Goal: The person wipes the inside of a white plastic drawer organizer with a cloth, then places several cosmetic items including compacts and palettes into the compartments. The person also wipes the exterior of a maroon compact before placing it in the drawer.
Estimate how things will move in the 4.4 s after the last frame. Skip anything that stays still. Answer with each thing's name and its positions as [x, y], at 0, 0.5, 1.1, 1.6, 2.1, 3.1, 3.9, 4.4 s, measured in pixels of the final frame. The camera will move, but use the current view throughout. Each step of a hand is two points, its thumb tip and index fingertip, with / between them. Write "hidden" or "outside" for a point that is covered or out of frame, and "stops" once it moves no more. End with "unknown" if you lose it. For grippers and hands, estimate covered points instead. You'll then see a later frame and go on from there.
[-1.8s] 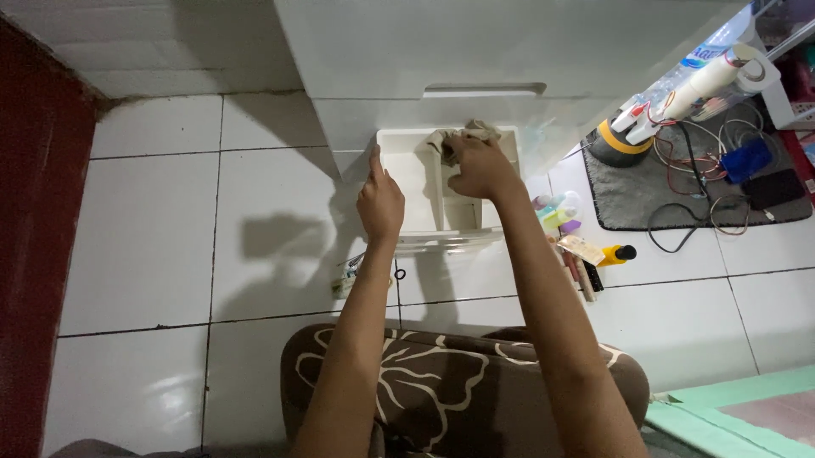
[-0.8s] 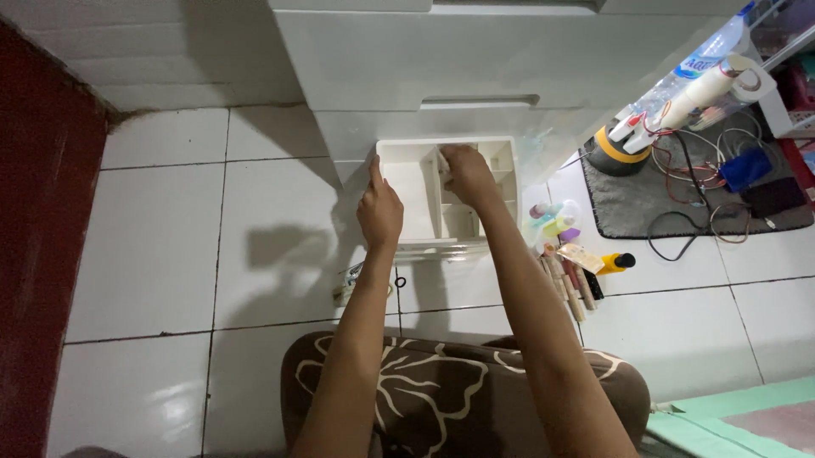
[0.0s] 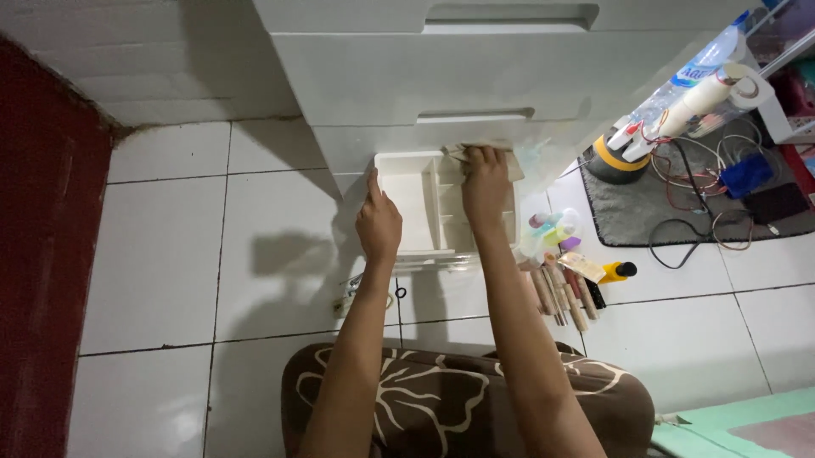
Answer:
beige cleaning cloth: [484, 158] [389, 160] [431, 160] [384, 165] [485, 164] [378, 217] [412, 184] [419, 211]
left hand: [382, 198]/[373, 173] [382, 201]/[374, 178] [383, 200]/[372, 180] [385, 203]/[377, 190] [381, 200]/[377, 192] [349, 196]/[359, 181] [376, 196]/[378, 189] [374, 196]/[379, 189]
right hand: [470, 165]/[467, 155] [397, 172]/[389, 165] [431, 162]/[427, 159] [401, 172]/[393, 173] [487, 163]/[479, 157] [388, 230]/[369, 225] [403, 200]/[391, 175] [398, 242]/[391, 215]

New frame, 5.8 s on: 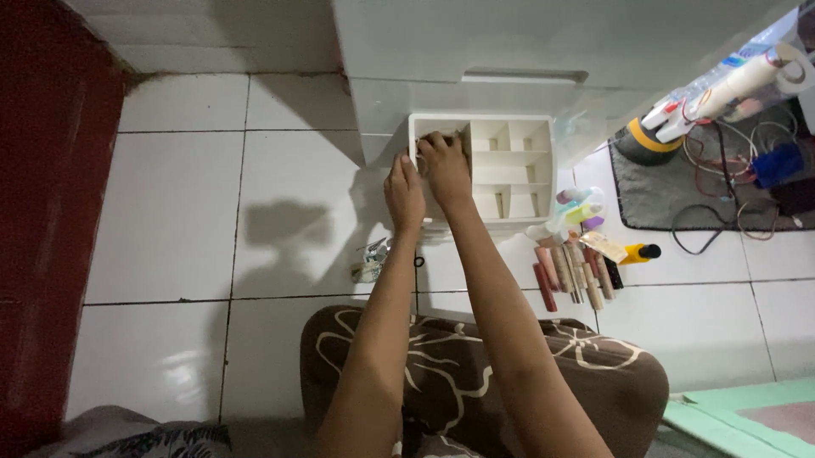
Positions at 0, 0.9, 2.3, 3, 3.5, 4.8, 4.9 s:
beige cleaning cloth: [443, 141] [426, 200] [430, 192] [396, 128] [464, 134] [544, 122] [535, 132]
left hand: [403, 156]/[409, 153] [400, 157]/[409, 155] [403, 158]/[401, 156] [389, 143]/[377, 128] [422, 137]/[395, 129] [408, 159]/[398, 141] [409, 160]/[398, 141]
right hand: [420, 157]/[420, 145] [426, 199]/[430, 211] [437, 212]/[432, 189] [403, 144]/[397, 127] [464, 133]/[458, 129] [555, 122]/[546, 111] [544, 134]/[538, 117]

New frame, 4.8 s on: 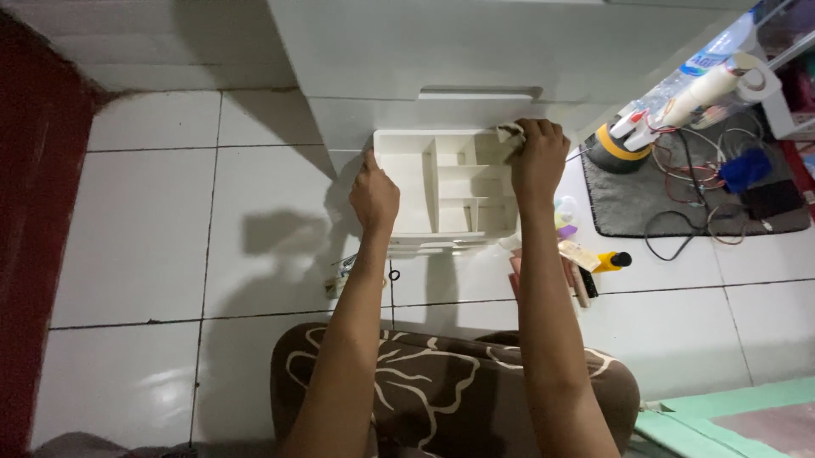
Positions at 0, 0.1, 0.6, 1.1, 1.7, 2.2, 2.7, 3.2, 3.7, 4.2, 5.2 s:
beige cleaning cloth: [513, 135] [504, 145] [516, 209] [513, 142] [511, 218] [508, 138] [510, 220] [502, 211] [494, 215] [464, 198] [460, 215]
right hand: [524, 135]/[515, 124] [513, 147]/[507, 130] [514, 232]/[515, 198] [518, 131]/[525, 117] [514, 240]/[510, 206] [523, 125]/[534, 114] [514, 240]/[517, 210] [467, 244]/[486, 214] [491, 233]/[488, 230] [474, 231]/[458, 202] [443, 237]/[456, 208]

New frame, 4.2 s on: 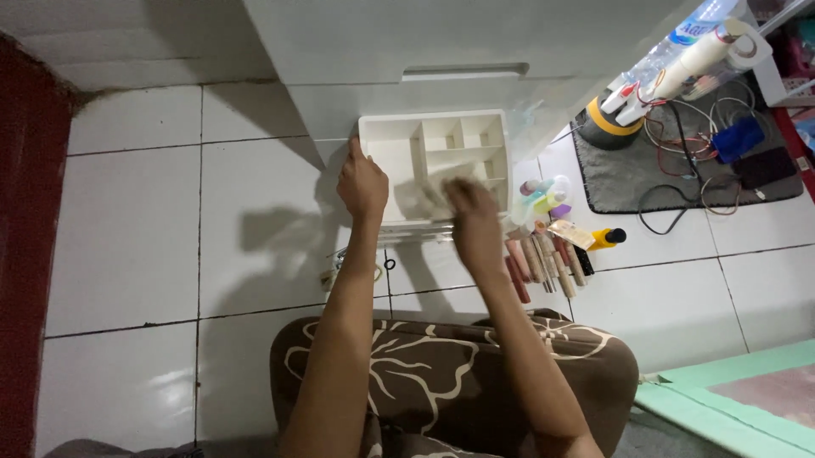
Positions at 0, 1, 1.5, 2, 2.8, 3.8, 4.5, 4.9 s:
beige cleaning cloth: [451, 184] [447, 201] [472, 164] [441, 176] [442, 122] [439, 130] [482, 129] [480, 130]
right hand: [462, 217]/[444, 188] [431, 225]/[443, 194] [434, 211]/[472, 165] [433, 190]/[434, 180] [446, 167]/[437, 138] [441, 145]/[441, 141] [464, 161]/[468, 146] [466, 165]/[469, 149]

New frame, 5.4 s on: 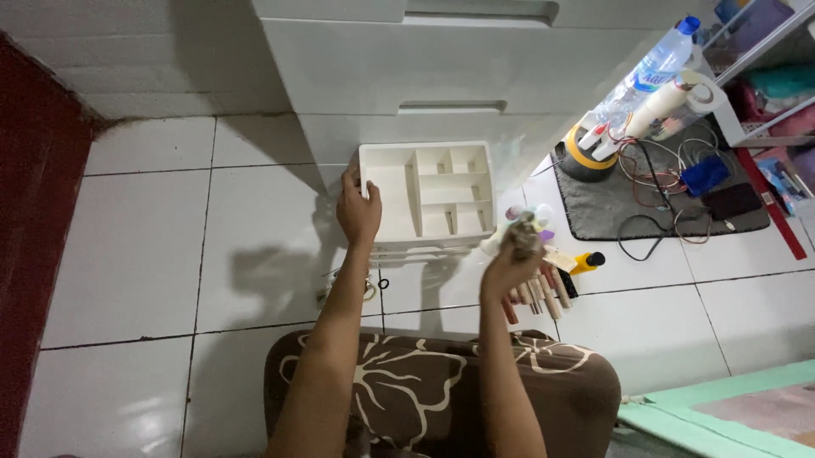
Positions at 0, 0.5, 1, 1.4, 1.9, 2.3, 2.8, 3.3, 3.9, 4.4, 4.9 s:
beige cleaning cloth: [522, 235] [402, 252] [485, 277] [474, 284] [468, 284] [475, 290] [495, 301] [495, 308] [520, 302] [471, 210] [481, 212]
clear plastic organizer drawer: [429, 249] [429, 249] [429, 249] [429, 249] [426, 249] [427, 249] [424, 253] [427, 261] [427, 276] stops
left hand: [369, 185]/[357, 171] [372, 230]/[359, 211] [381, 248]/[361, 231] [383, 253]/[369, 239] [387, 268]/[364, 244] [389, 269]/[366, 246] [373, 281]/[357, 262] [377, 273]/[367, 251] [377, 301]/[374, 277] [384, 252]/[388, 225] [386, 238]/[391, 239]
right hand: [506, 236]/[529, 232] [398, 269]/[388, 246] [497, 256]/[514, 254] [474, 270]/[486, 234] [464, 271]/[479, 237] [472, 273]/[481, 238] [498, 284]/[491, 261] [492, 291]/[488, 254] [510, 290]/[501, 273] [477, 229]/[469, 204] [465, 237]/[467, 224]

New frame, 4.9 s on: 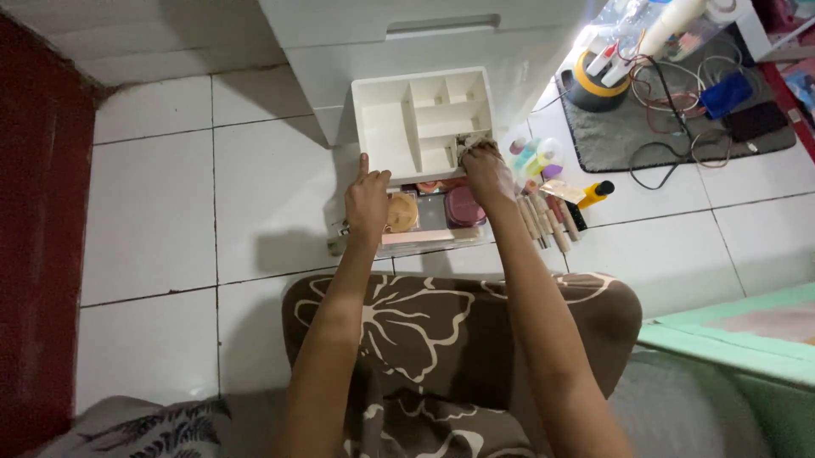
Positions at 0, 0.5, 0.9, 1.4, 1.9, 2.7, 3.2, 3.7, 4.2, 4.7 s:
round tan powder compact: [401, 212] [401, 212] [401, 212] [399, 208] [395, 210] [384, 120] [383, 120] [380, 115] [380, 115] hidden
pink-maroon square compact: [463, 206] [463, 206] [463, 206] [463, 206] [463, 206] [463, 206] [463, 206] [460, 202] [453, 201] [376, 111]
left hand: [383, 182]/[388, 182] [386, 190]/[386, 184] [383, 199]/[386, 176] [397, 217]/[390, 187] [399, 229]/[395, 194] [402, 145]/[386, 121] [395, 136]/[382, 122] [412, 177]/[410, 170] [398, 196]/[399, 169] [390, 180]/[361, 130]
right hand: [464, 178]/[466, 164] [474, 173]/[464, 167] [482, 186]/[466, 153] [444, 220]/[445, 206] [396, 210]/[404, 203] [404, 116]/[405, 111] [434, 140]/[423, 125] [462, 194]/[471, 181] [438, 223]/[455, 185] [373, 138]/[376, 106]

